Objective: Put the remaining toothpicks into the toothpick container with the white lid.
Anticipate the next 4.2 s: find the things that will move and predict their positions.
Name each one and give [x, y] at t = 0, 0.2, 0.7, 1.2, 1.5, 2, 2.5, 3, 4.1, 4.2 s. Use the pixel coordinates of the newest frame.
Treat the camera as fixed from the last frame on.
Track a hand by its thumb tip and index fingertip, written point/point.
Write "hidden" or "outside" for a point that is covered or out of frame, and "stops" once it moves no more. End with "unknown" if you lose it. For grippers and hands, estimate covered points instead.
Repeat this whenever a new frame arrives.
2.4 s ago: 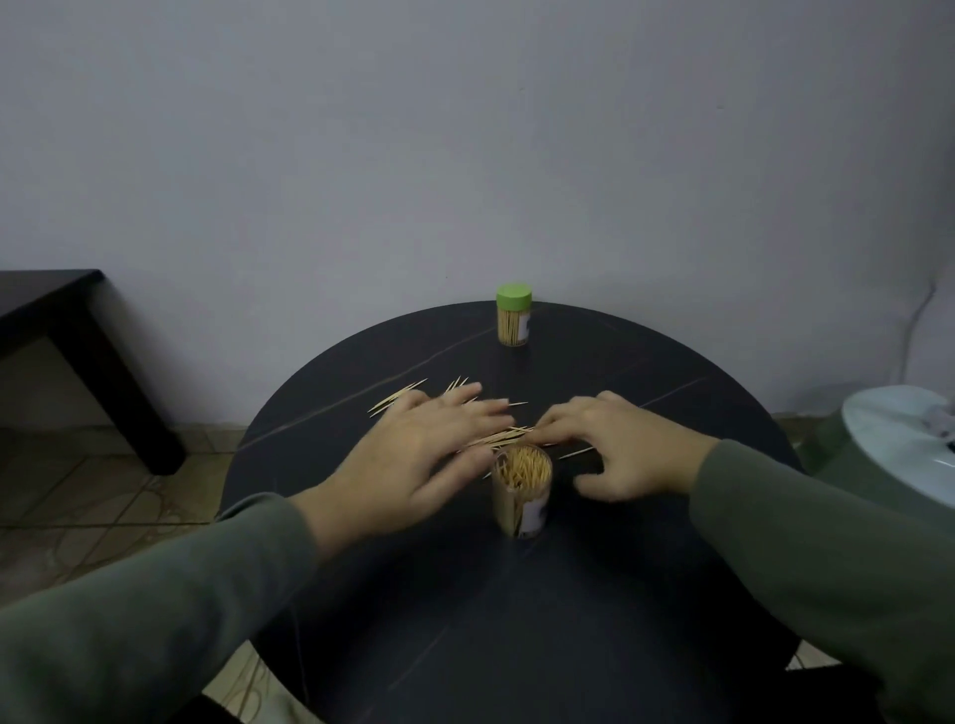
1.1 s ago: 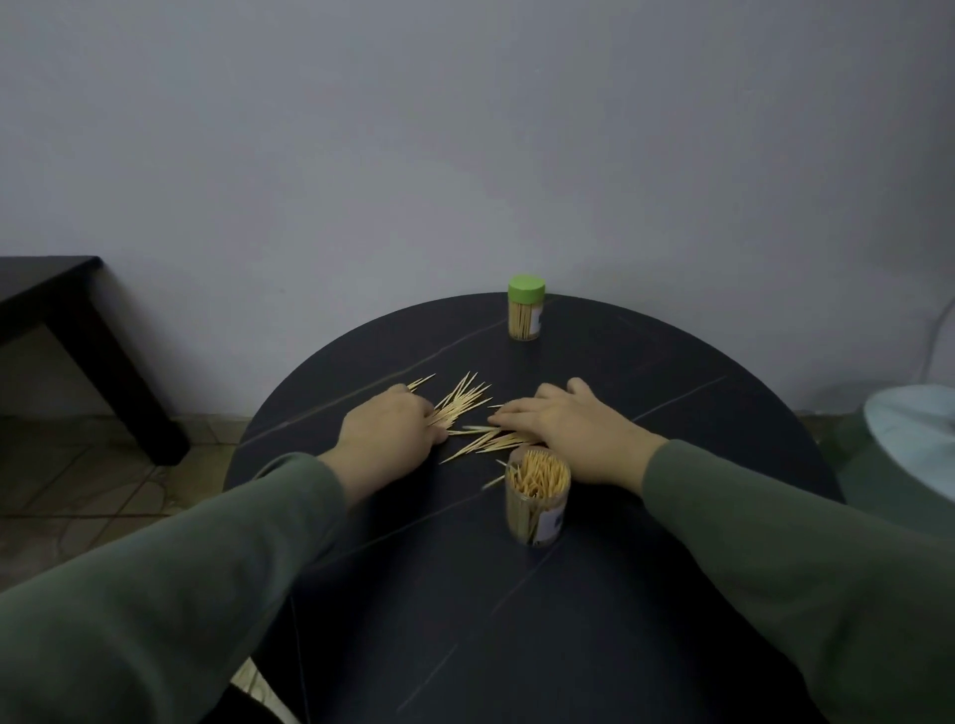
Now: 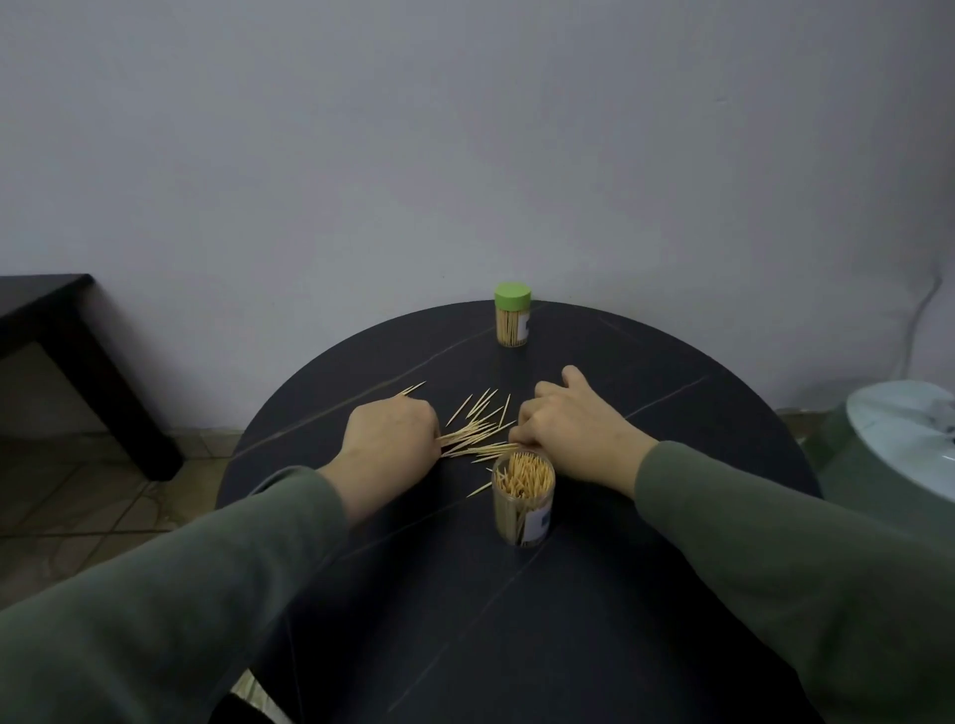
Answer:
small bunch of wooden toothpicks: [460, 436] [459, 435] [470, 391] [496, 386] [516, 413] [506, 437] [514, 434] [525, 440] hidden hidden
small bunch of wooden toothpicks: [504, 448] [505, 447] [513, 391] [552, 371] [546, 392] [546, 397] [540, 399] [537, 455] hidden hidden
left hand: [436, 428]/[430, 434] [440, 419]/[429, 438] [466, 398]/[469, 394] [495, 379]/[513, 375] [516, 425]/[530, 413] [508, 445]/[515, 439] [522, 447]/[523, 439] [524, 436]/[525, 388] [540, 515]/[541, 410] [542, 492]/[545, 410]
right hand: [516, 440]/[506, 436] [512, 445]/[507, 437] [528, 398]/[514, 391] [544, 378]/[529, 372] [536, 408]/[513, 399] [537, 411]/[533, 396] [533, 416]/[523, 400] [529, 447]/[520, 435] [528, 492]/[513, 439] [528, 488]/[511, 440]

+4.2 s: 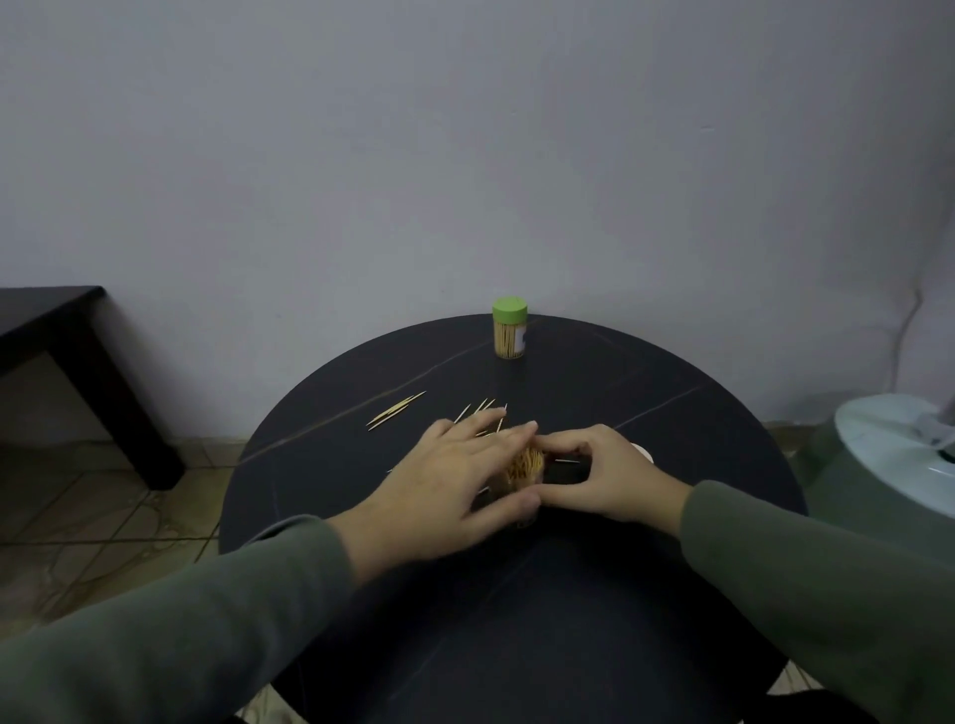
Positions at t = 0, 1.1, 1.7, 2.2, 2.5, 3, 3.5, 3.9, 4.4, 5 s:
small bunch of wooden toothpicks: hidden hidden hidden hidden hidden hidden [494, 444] [497, 446] [505, 445] [519, 435]
left hand: [535, 494]/[539, 417] [469, 415]/[479, 405] [473, 468]/[470, 464] [449, 454]/[442, 442] [446, 426]/[433, 417] [440, 410]/[431, 406] [452, 454]/[454, 435] [456, 443]/[456, 441] [467, 445]/[458, 442] [472, 432]/[471, 433]
right hand: [522, 491]/[507, 446] [540, 503]/[504, 453] [518, 457]/[515, 451] [520, 438]/[512, 433] [490, 425]/[470, 408] [511, 413]/[464, 403] [497, 449]/[490, 424] [504, 435]/[500, 434] [517, 436]/[509, 431] [526, 427]/[517, 423]

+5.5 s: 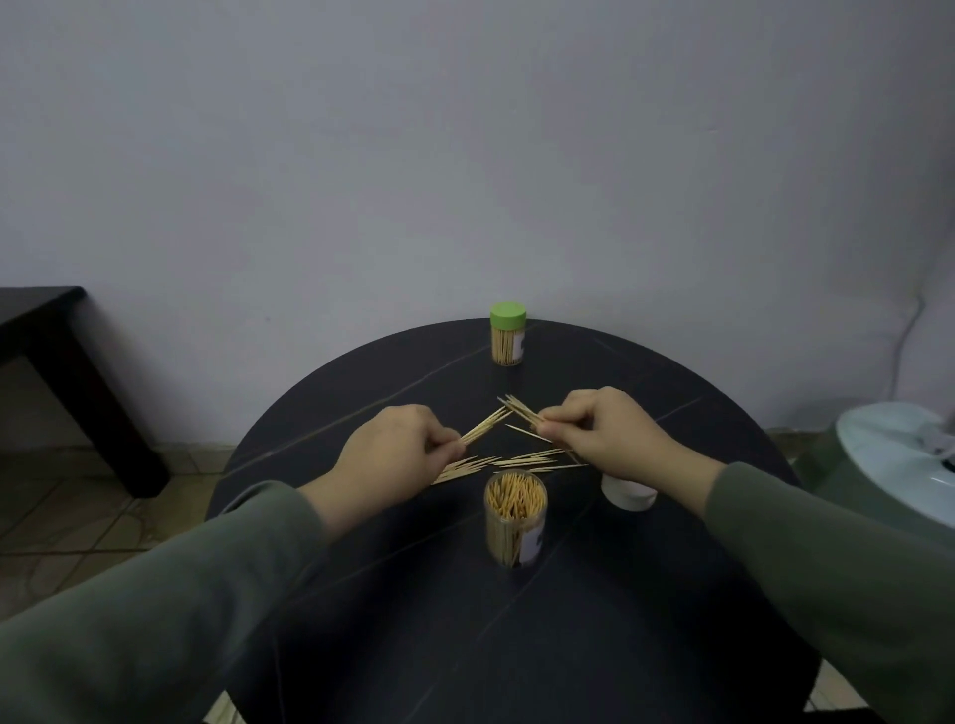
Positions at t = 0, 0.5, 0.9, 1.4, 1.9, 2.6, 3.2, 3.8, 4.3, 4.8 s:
small bunch of wooden toothpicks: [480, 428] [479, 377] [505, 395] [502, 427] [515, 453] [504, 460] [504, 458] [512, 473] hidden hidden
small bunch of wooden toothpicks: [525, 413] [533, 382] [526, 422] [529, 442] [529, 447] [515, 458] [514, 467] [524, 478] hidden hidden
left hand: [467, 437]/[466, 435] [477, 388]/[487, 384] [497, 421]/[516, 415] [500, 453]/[519, 447] [519, 473]/[524, 467] [519, 482]/[525, 467] [512, 459]/[521, 449] [510, 477]/[522, 466] [531, 491]/[554, 434] [535, 516]/[557, 458]
right hand: [536, 424]/[525, 415] [533, 388]/[516, 382] [523, 433]/[506, 417] [526, 460]/[508, 442] [525, 465]/[510, 448] [507, 477]/[503, 460] [506, 476]/[496, 471] [506, 532]/[501, 482] [503, 528]/[487, 463] [506, 524]/[496, 474]

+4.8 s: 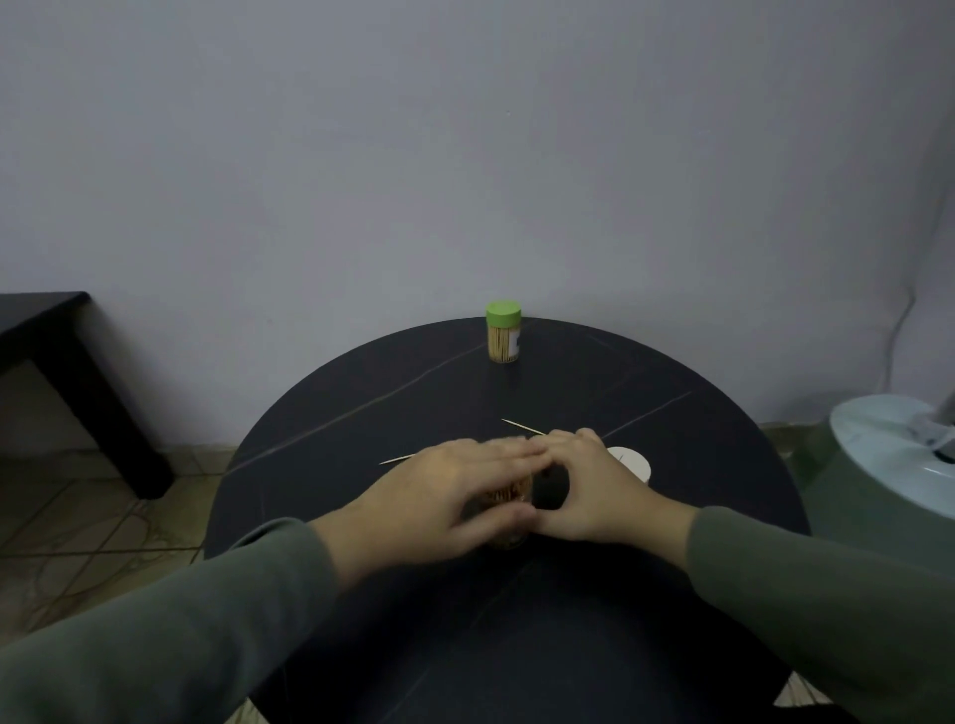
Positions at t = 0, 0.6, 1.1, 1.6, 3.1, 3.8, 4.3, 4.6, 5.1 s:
small bunch of wooden toothpicks: hidden hidden hidden hidden [450, 463] [467, 455] [473, 452] [471, 449] [479, 396]
small bunch of wooden toothpicks: hidden hidden hidden hidden [519, 443] [504, 445] [508, 442] [512, 428] [534, 391]
left hand: [527, 504]/[549, 449] [500, 507]/[517, 436] [518, 518]/[537, 467] [508, 517]/[523, 461] [436, 461]/[429, 436] [460, 438]/[456, 438] [463, 444]/[451, 449] [463, 440]/[455, 450] [477, 397]/[489, 390]
right hand: [500, 513]/[491, 467] [502, 518]/[487, 462] [504, 511]/[494, 476] [503, 513]/[486, 470] [518, 446]/[513, 404] [519, 429]/[508, 432] [522, 434]/[515, 427] [525, 424]/[516, 421] [528, 388]/[516, 384]

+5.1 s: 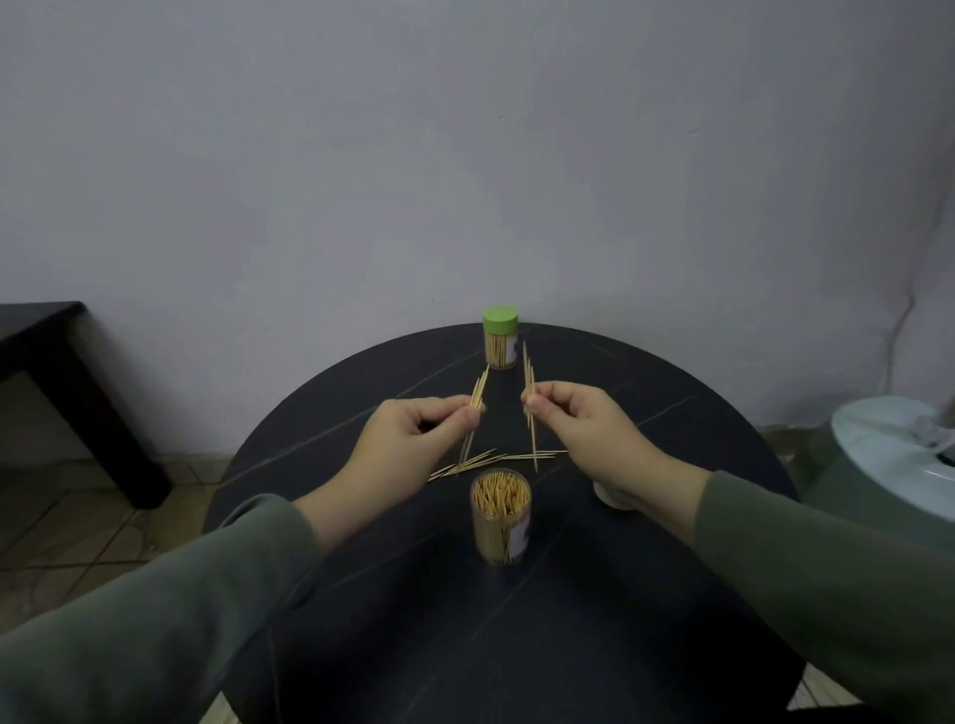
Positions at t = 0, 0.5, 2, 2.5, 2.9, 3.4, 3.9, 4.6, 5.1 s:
small bunch of wooden toothpicks: [475, 406] [490, 448] hidden hidden hidden hidden hidden hidden hidden
small bunch of wooden toothpicks: [530, 400] [505, 445] hidden hidden hidden hidden hidden hidden hidden
few wooden toothpicks: [460, 466] [460, 466] [460, 466] [460, 466] [460, 466] [460, 466] [460, 466] [466, 460] [482, 464]
pair of wooden toothpicks: [537, 454] [537, 454] [537, 454] [537, 454] [537, 454] [537, 454] [537, 454] [521, 453] [514, 457]
left hand: [472, 407]/[484, 400] [489, 458]/[508, 448] [496, 529]/[516, 453] [499, 521]/[517, 445] [489, 507]/[504, 459] [493, 514]/[511, 463] [437, 479]/[427, 443] [463, 452]/[459, 445] [471, 452]/[470, 450]
right hand: [524, 397]/[511, 393] [501, 454]/[484, 447] [493, 533]/[482, 478] [496, 527]/[478, 470] [496, 530]/[480, 471] [493, 530]/[480, 476] [538, 460]/[508, 420] [540, 435]/[530, 432] [526, 448]/[524, 443]

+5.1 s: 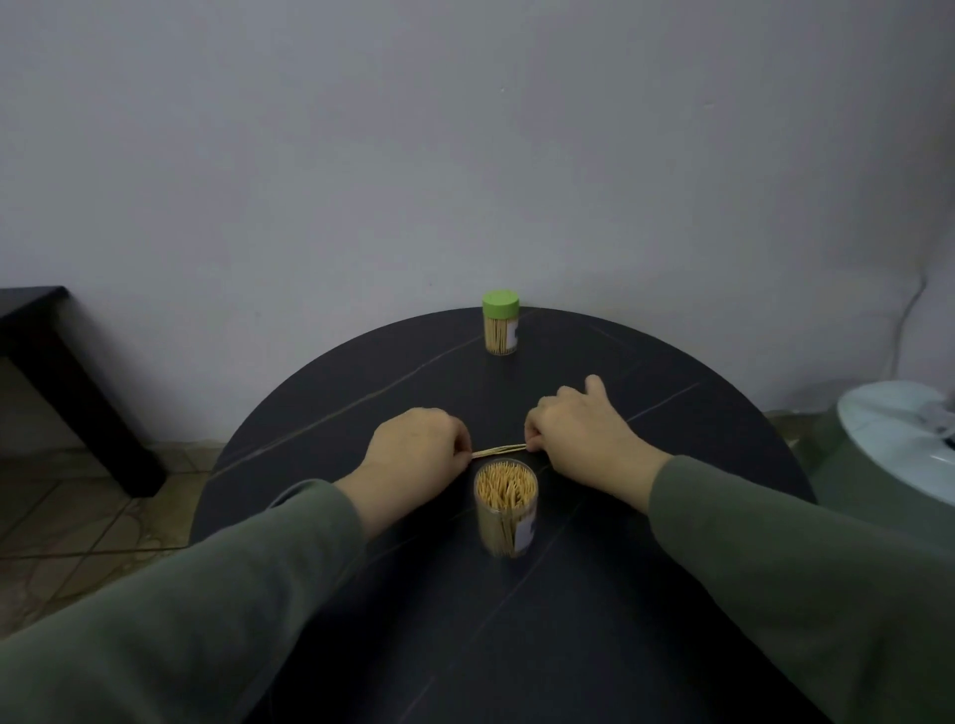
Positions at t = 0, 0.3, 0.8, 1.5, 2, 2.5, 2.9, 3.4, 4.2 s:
few wooden toothpicks: [483, 454] [483, 454] [482, 448] [484, 456] [483, 442] [498, 407] [495, 462] [485, 471] hidden
pair of wooden toothpicks: [516, 446] [520, 445] [531, 424] [525, 433] [523, 426] [529, 413] [514, 430] [494, 458] hidden
left hand: [471, 442]/[470, 439] [469, 446]/[468, 432] [469, 451]/[464, 445] [474, 450]/[470, 444] [475, 441]/[470, 451] [502, 415]/[514, 406] [501, 481]/[510, 475] [498, 484]/[505, 462] [502, 456]/[514, 434]
right hand: [528, 437]/[526, 432] [536, 432]/[536, 418] [556, 423]/[540, 422] [543, 428]/[530, 425] [535, 422]/[524, 425] [524, 412]/[501, 405] [505, 436]/[485, 434] [499, 464]/[496, 452] [485, 526]/[476, 472]

